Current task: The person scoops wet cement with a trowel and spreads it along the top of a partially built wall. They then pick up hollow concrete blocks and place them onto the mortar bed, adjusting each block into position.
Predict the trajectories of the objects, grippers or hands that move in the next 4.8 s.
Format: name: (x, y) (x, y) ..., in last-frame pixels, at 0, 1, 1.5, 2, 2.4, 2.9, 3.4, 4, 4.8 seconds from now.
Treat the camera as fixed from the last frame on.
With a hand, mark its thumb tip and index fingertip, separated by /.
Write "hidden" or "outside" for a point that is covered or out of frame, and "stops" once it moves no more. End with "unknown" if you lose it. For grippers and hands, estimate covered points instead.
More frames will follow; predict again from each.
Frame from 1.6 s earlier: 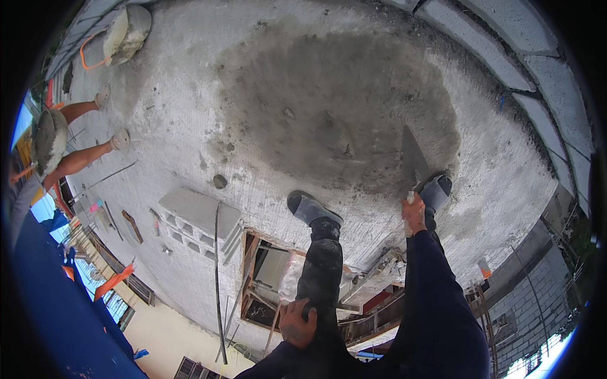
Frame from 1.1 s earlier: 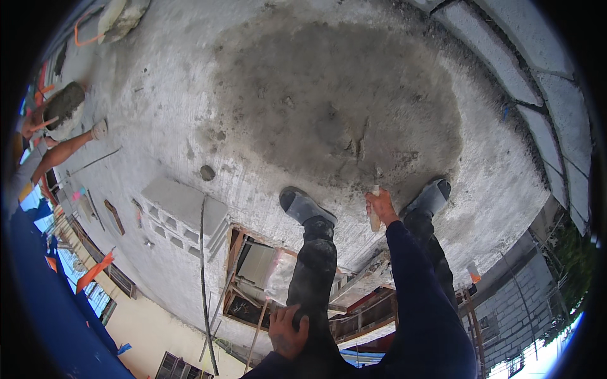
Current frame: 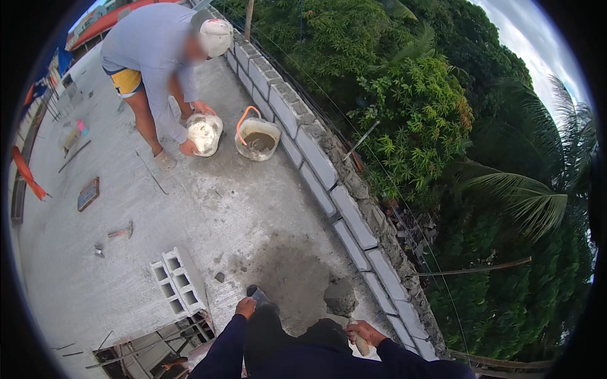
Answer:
pointed trowel with wooden handle: (345, 308) (330, 137) (342, 133) (337, 134) (311, 167) (262, 185) (173, 214) (150, 233) (150, 233)
whitish hollow concrete block: (168, 288) (168, 288) (168, 288) (168, 288) (168, 288) (168, 288) (168, 288) (171, 289) (148, 289)
left hand: (253, 302)/(252, 301) (243, 315)/(243, 320) (251, 272)/(250, 275) (280, 304)/(280, 308) (241, 300)/(241, 301) (233, 343)/(235, 342) (221, 301)/(226, 303) (187, 313)/(195, 324) (171, 311)/(177, 316)
right hand: (345, 328)/(349, 330) (330, 153)/(335, 152) (343, 155)/(346, 154) (341, 160)/(341, 152) (319, 172)/(325, 173) (268, 183)/(274, 180) (180, 207)/(185, 203) (164, 260)/(162, 251) (134, 253)/(131, 250)

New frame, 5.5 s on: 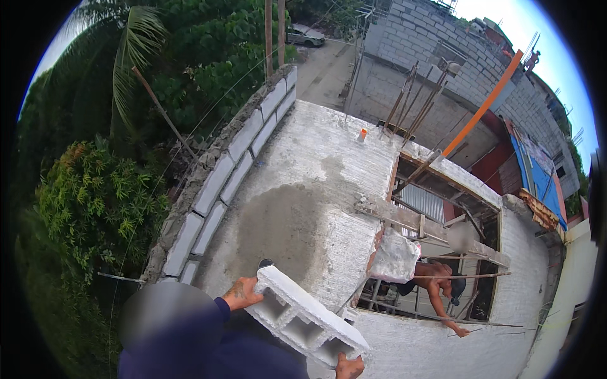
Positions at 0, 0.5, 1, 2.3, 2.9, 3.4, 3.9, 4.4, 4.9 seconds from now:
whitish hollow concrete block: (305, 318) (291, 180) (322, 98) (289, 59) (284, 65) stops
left hand: (261, 296)/(257, 286) (232, 181)/(228, 177) (279, 104)/(272, 106) (281, 69)/(277, 73) (275, 76)/(269, 80) (272, 79)/(267, 85) stops
right hand: (340, 354)/(353, 353) (351, 199)/(362, 197) (361, 106)/(368, 108) (301, 50)/(304, 50) (295, 58)/(296, 57) (293, 60)/(294, 59) stops

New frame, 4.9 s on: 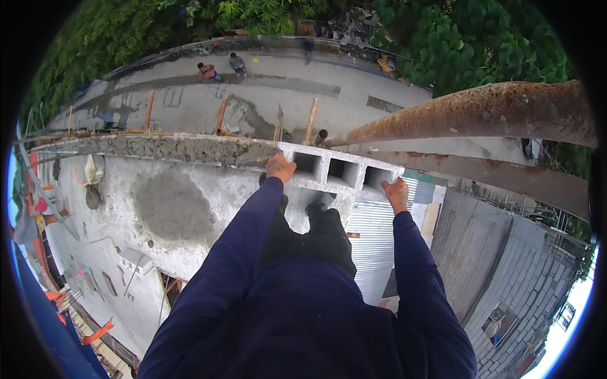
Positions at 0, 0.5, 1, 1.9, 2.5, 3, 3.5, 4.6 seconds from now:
left hand: (294, 164)/(281, 157) (295, 164)/(278, 149) (291, 163)/(277, 154) (286, 164)/(274, 153) (294, 175)/(279, 159) (295, 176)/(281, 161) (295, 175)/(282, 164) (298, 169)/(282, 163)

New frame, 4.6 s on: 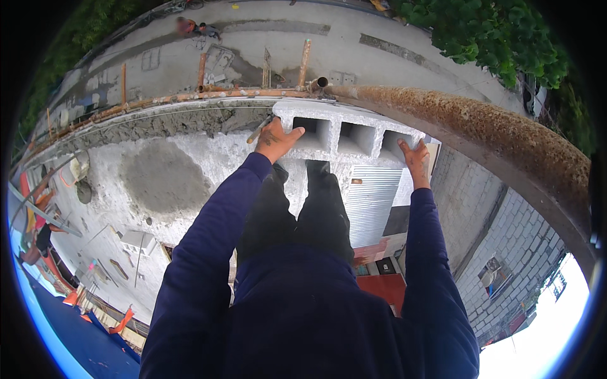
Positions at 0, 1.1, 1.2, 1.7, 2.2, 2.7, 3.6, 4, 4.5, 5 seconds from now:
left hand: (299, 133)/(279, 126) (293, 130)/(273, 127) (294, 129)/(273, 127) (295, 125)/(275, 126) (294, 127)/(274, 126) (294, 127)/(274, 126) (294, 125)/(273, 124) (288, 141)/(267, 126) (246, 216)/(242, 217) (175, 172)/(175, 169)
right hand: (400, 142)/(421, 140) (397, 142)/(415, 138) (397, 142)/(416, 137) (398, 140)/(416, 137) (397, 139)/(416, 136) (398, 139)/(415, 136) (398, 139)/(415, 136) (414, 147)/(423, 143) (346, 195)/(353, 195) (314, 186)/(319, 182)

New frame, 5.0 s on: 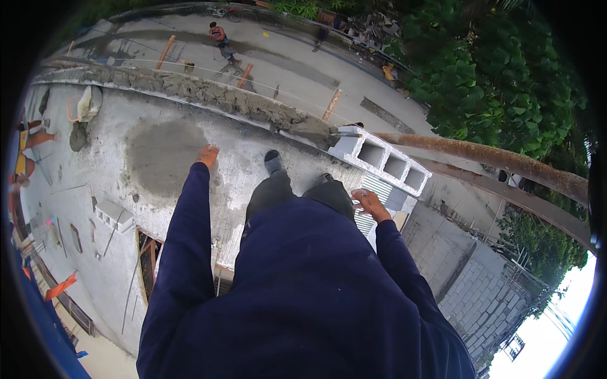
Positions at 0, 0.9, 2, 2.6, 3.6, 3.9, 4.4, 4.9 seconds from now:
left hand: (219, 149)/(215, 147) (248, 199)/(244, 194) (188, 246)/(189, 247) (161, 230)/(166, 233) (100, 239)/(103, 240) (97, 244)/(96, 244) (86, 249)/(89, 249) (44, 246)/(45, 245)
right hand: (354, 194)/(353, 194) (358, 216)/(358, 217) (247, 142)/(253, 139) (171, 117)/(178, 115) (67, 173)/(70, 170) (56, 206)/(59, 201) (52, 203)/(54, 199) (45, 194)/(47, 192)

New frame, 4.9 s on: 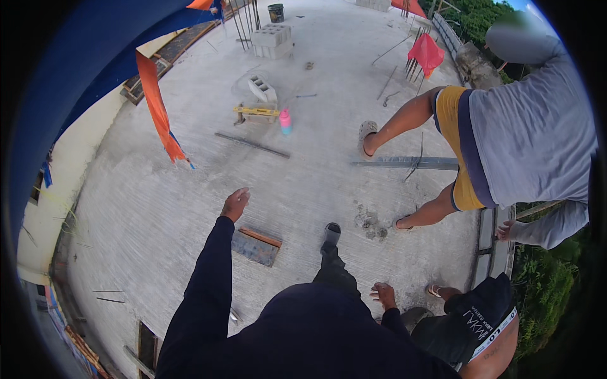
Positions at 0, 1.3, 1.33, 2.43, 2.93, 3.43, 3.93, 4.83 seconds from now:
gray hollow concrete block: (263, 91) (263, 91) (263, 91) (263, 91) (264, 90) (271, 64) (320, 57) (344, 94)
gray hollow concrete block: (267, 40) (267, 40) (267, 40) (267, 40) (268, 39) (267, 38) (274, 37) (253, 115)
left hand: (245, 200)/(244, 194) (284, 83)/(281, 88) (284, 92)/(280, 98) (283, 101)/(277, 102) (282, 92)/(278, 93) (283, 63)/(283, 66) (327, 51)/(328, 54) (339, 78)/(345, 82)
right hand: (376, 286)/(375, 286) (364, 92)/(366, 95) (362, 81)/(363, 85) (276, 35)/(278, 33) (280, 39)/(279, 37) (275, 36)/(275, 35) (275, 28)/(273, 30) (254, 95)/(248, 101)

